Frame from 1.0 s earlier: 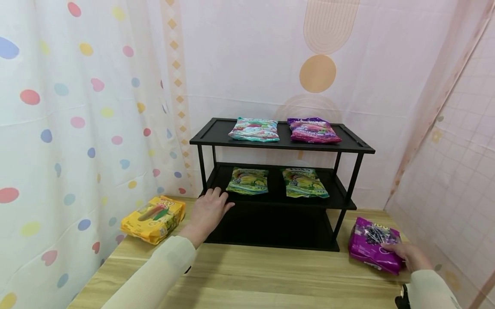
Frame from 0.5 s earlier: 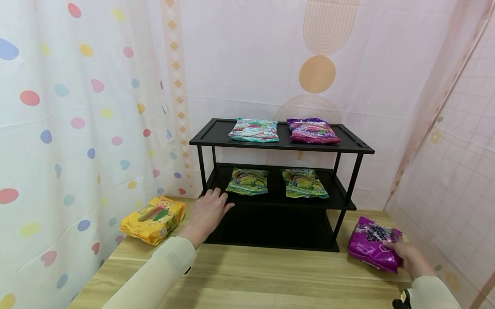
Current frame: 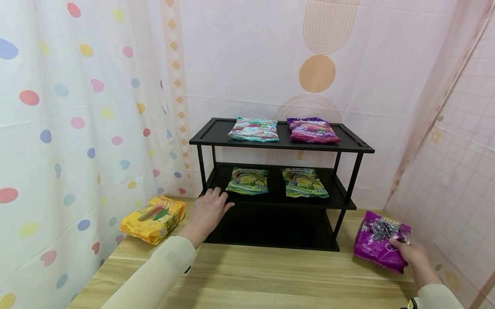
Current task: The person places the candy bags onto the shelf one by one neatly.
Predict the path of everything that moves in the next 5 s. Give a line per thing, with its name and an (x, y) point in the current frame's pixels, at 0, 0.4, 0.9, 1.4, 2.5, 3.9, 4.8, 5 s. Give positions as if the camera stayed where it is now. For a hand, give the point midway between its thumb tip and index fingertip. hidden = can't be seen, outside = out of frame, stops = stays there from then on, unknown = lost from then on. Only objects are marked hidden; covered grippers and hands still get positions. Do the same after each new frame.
purple grape Lot 100 candy bag: (382, 241) (386, 230) (391, 217) (397, 208) (393, 201) (340, 209) (318, 222) (315, 227)
right hand: (380, 241) (382, 232) (387, 215) (394, 213) (390, 207) (335, 212) (317, 224) (314, 227)

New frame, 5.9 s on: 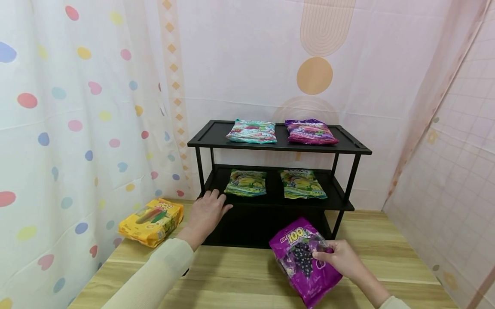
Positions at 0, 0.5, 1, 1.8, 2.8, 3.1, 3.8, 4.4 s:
purple grape Lot 100 candy bag: (305, 260) (310, 257) (309, 241) (302, 236) stops
right hand: (303, 254) (304, 247) (306, 236) (307, 226) (292, 244) (286, 256) (290, 255) (289, 250)

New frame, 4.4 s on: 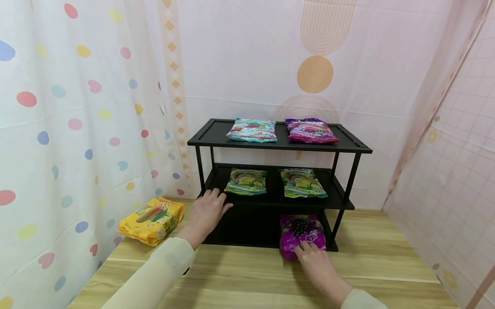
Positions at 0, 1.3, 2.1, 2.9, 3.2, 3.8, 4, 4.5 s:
purple grape Lot 100 candy bag: (302, 235) (303, 232) (302, 230) (302, 227) (302, 225) stops

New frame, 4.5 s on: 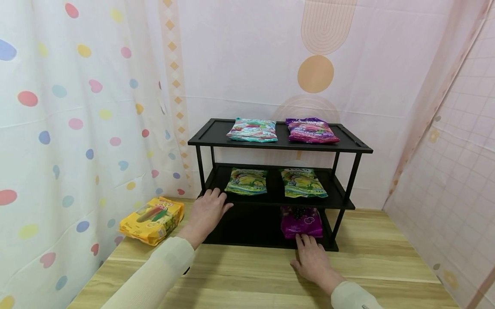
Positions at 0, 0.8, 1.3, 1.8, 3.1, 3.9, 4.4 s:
right hand: (281, 247) (282, 246) (281, 237) (281, 226) (317, 203) (310, 206) (310, 204)

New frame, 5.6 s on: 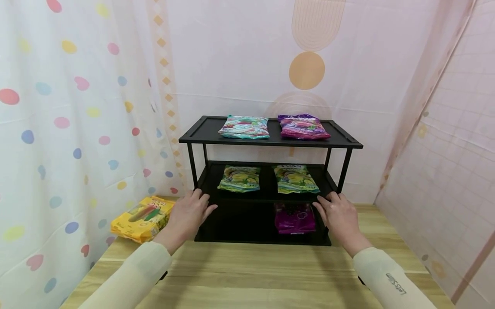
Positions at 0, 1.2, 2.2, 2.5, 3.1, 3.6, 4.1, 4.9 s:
left hand: (201, 204) (162, 204) (135, 214) (136, 220) (145, 219) (142, 224) (146, 224) (157, 234)

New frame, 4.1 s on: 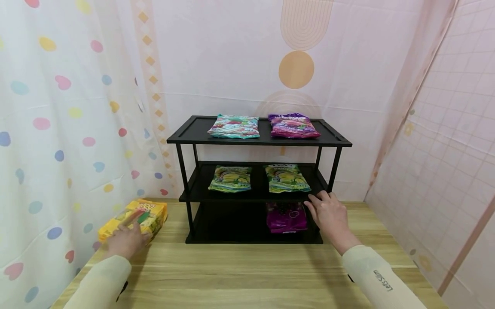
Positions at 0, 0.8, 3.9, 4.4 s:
left hand: (135, 228) (146, 237) unknown

